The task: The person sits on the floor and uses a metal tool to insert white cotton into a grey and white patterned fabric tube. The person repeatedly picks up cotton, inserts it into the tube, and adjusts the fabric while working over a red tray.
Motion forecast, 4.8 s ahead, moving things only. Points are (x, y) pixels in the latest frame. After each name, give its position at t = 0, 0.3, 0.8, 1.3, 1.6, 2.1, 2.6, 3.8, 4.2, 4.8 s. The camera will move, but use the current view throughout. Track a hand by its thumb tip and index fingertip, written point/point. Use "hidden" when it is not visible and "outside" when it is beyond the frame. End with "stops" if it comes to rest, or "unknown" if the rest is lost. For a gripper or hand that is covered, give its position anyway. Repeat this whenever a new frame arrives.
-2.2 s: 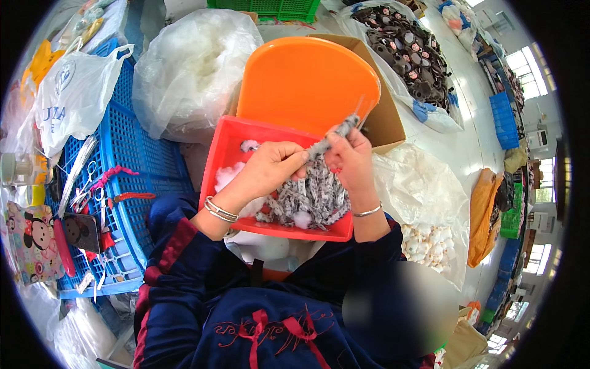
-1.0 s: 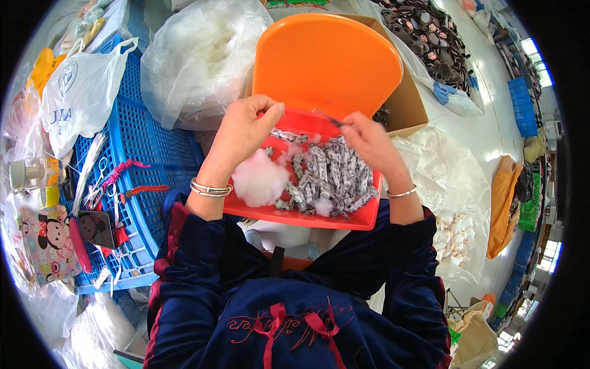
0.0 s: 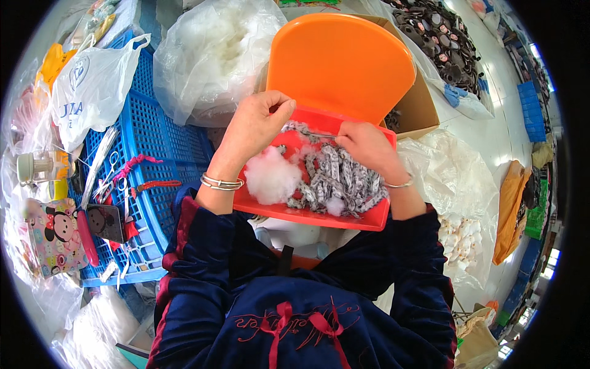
metal tweezers: (326, 136) (346, 141) (368, 120) (370, 110) (378, 105) (394, 97) (361, 108) (338, 122) (338, 123) (342, 127)
grey patterned fabric tube: (302, 131) (322, 137) (343, 141) (344, 138) (344, 129) (354, 132) (339, 110) (304, 80) stops
left hand: (292, 107)/(287, 109) (322, 143)/(321, 132) (335, 159)/(327, 170) (344, 155)/(341, 145) (338, 142)/(339, 153) (339, 163)/(332, 174) (328, 142)/(335, 155) (310, 104)/(319, 105) (309, 104)/(317, 108) (311, 104)/(318, 109)
right hand: (339, 140)/(345, 140) (367, 146)/(370, 150) (348, 144)/(345, 133) (350, 133)/(349, 134) (361, 127)/(351, 123) (372, 111)/(370, 110) (351, 131)/(336, 126) (355, 136)/(354, 135) (355, 138)/(356, 137) (356, 138)/(360, 139)

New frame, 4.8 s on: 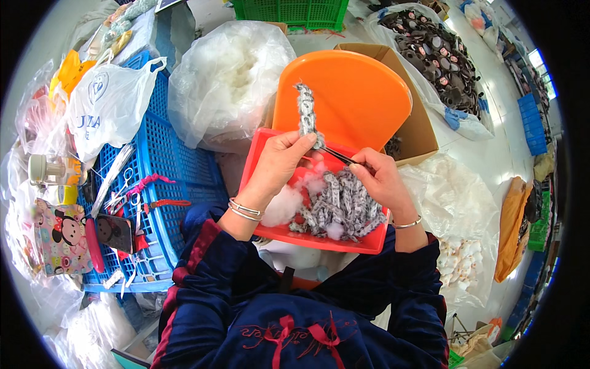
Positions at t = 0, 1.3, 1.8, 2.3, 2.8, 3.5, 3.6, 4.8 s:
metal tweezers: (340, 157) (339, 163) (331, 156) (327, 155) (331, 155) (320, 179) (331, 164) (341, 167)
grey patterned fabric tube: (307, 114) (316, 136) (313, 125) (301, 111) (300, 116) (243, 95) (241, 93) (248, 91)
left hand: (311, 136)/(318, 140) (322, 154)/(318, 164) (316, 137)/(323, 146) (318, 141)/(329, 148) (317, 138)/(315, 152) (260, 104)/(264, 111) (258, 103)/(264, 108) (268, 100)/(270, 118)
right hand: (353, 167)/(356, 167) (351, 172)/(354, 173) (339, 168)/(340, 169) (332, 167)/(331, 170) (338, 166)/(337, 167) (330, 183)/(335, 180) (342, 171)/(346, 169) (348, 172)/(355, 170)

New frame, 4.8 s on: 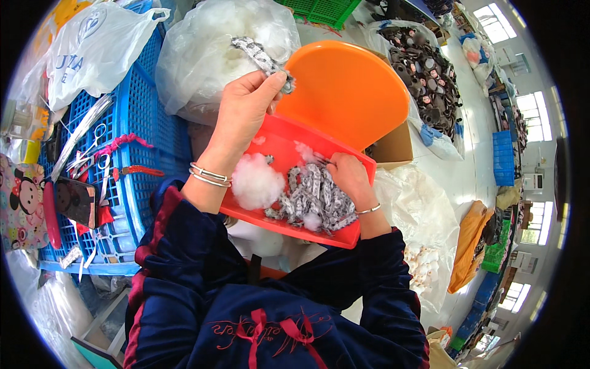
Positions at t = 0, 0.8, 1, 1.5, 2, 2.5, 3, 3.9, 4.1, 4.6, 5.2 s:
metal tweezers: (323, 160) (294, 146) (310, 145) (312, 144) (287, 148) (308, 155) (320, 131) (342, 133) (348, 134) (308, 156) (306, 144)
grey patterned fabric tube: (263, 61) (261, 61) (265, 65) (265, 72) (257, 69) (283, 92) (276, 83) (285, 96) (287, 100) (276, 98) (285, 95)
small white cotton tuft: (305, 151) (276, 140) (293, 137) (290, 134) (278, 131) (305, 148) (304, 147) (311, 143) (313, 146) (304, 155) (310, 140)
left hand: (282, 75)/(279, 94) (279, 76)/(276, 95) (282, 80)/(284, 92) (275, 76)/(277, 94) (267, 73)/(265, 91) (287, 91)/(293, 108) (278, 83)/(279, 104) (284, 97)/(293, 111) (288, 101)/(297, 114) (279, 100)/(289, 112) (285, 99)/(296, 106)
right hand: (329, 166)/(335, 164) (299, 151)/(304, 152) (318, 154)/(322, 154) (324, 157)/(325, 155) (295, 152)/(299, 153) (309, 162)/(310, 163) (305, 159)/(304, 139) (383, 133)/(370, 119) (338, 148)/(334, 136) (303, 163)/(301, 155) (313, 161)/(319, 154)

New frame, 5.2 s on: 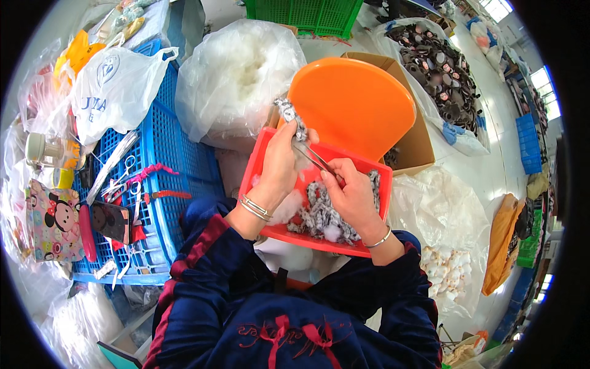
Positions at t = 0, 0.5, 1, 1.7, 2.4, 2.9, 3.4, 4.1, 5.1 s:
metal tweezers: (317, 161) (331, 162) (348, 162) (339, 166) (341, 165) (346, 165) (344, 165) hidden (374, 132)
grey patterned fabric tube: (291, 117) (293, 116) (304, 115) (312, 127) (310, 121) (316, 129) (319, 142) (327, 153) (351, 167)
small white cotton tuft: (302, 161) (312, 155) (329, 152) (329, 158) (330, 159) (339, 166) (337, 170) (336, 171) (328, 198)
left hand: (292, 120)/(303, 126) (295, 120)/(309, 127) (315, 128)/(318, 142) (319, 140)/(326, 150) (325, 144)/(332, 151) (321, 140)/(328, 142) (328, 145)/(331, 148) (337, 153)/(341, 156) (345, 177)/(339, 193)
right hand: (325, 176)/(331, 169) (338, 172)/(342, 171) (356, 171)/(360, 172) (343, 174)/(346, 177) (346, 175)/(349, 177) (347, 170)/(349, 171) (346, 173)/(349, 173) (343, 173)/(345, 173) (359, 152)/(359, 158)

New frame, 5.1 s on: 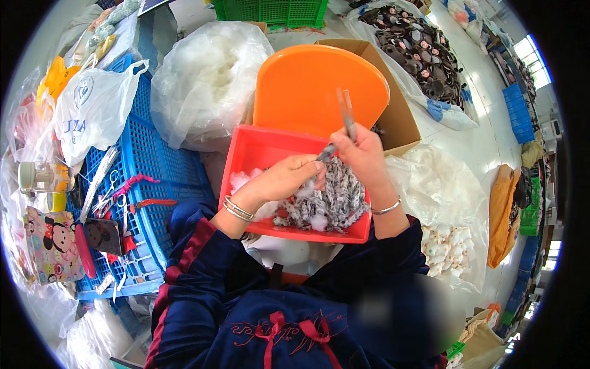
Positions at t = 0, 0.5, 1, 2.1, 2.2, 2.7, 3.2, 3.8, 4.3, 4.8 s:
metal tweezers: (347, 114) (385, 107) (374, 106) (332, 132) (332, 134) (328, 139) (321, 144) (325, 146) (327, 151) (329, 146)
grey patterned fabric tube: (326, 153) (348, 152) (343, 156) (283, 134) (286, 134) (260, 136) (261, 140) (264, 138) (266, 138) (264, 131)
small white cotton tuft: (307, 187) (320, 181) hidden (320, 151) (317, 147) (300, 127) (301, 132) (303, 136) (304, 143) hidden
left hand: (322, 164)/(318, 182) (315, 183)/(321, 184) (330, 181)/(328, 186) (312, 146)/(311, 155) (313, 150)/(310, 159) (293, 132)/(292, 130) (294, 135)/(297, 129) (297, 138)/(300, 135) (302, 143)/(298, 147) (296, 135)/(297, 141)
right hand: (333, 137)/(334, 143) (366, 122)/(364, 129) (359, 121)/(351, 121) (323, 153)/(322, 145) (321, 155)/(320, 148) (337, 154)/(339, 153) (333, 154)/(337, 150) (338, 155)/(342, 153) (338, 160)/(342, 158) (341, 158)/(345, 154)

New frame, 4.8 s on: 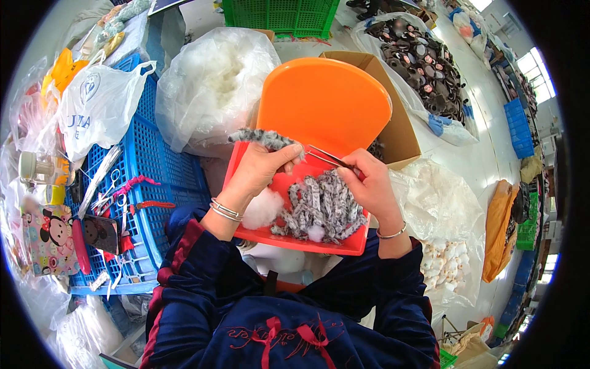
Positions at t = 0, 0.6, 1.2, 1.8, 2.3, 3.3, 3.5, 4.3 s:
metal tweezers: (330, 159) (345, 149) (359, 142) (304, 156) (272, 165) (354, 150) stops
grey patterned fabric tube: (267, 140) (297, 147) (313, 152) (410, 117) hidden hidden hidden hidden
grey patterned fabric tube: hidden hidden hidden hidden hidden (318, 175) (311, 176) (305, 166)
left hand: (299, 146)/(298, 152) (285, 135)/(287, 141) (289, 136)/(292, 141) (260, 117)/(270, 114) (240, 100)/(251, 99) (275, 168)/(281, 166) (288, 172)/(298, 174) (272, 158)/(267, 162)
right hand: (341, 170)/(345, 166) (330, 166)/(331, 172) (338, 162)/(339, 160) (425, 120)/(420, 124) (280, 180)/(281, 169) (346, 170)/(348, 174) (341, 171)/(341, 174) (340, 174)/(339, 178)

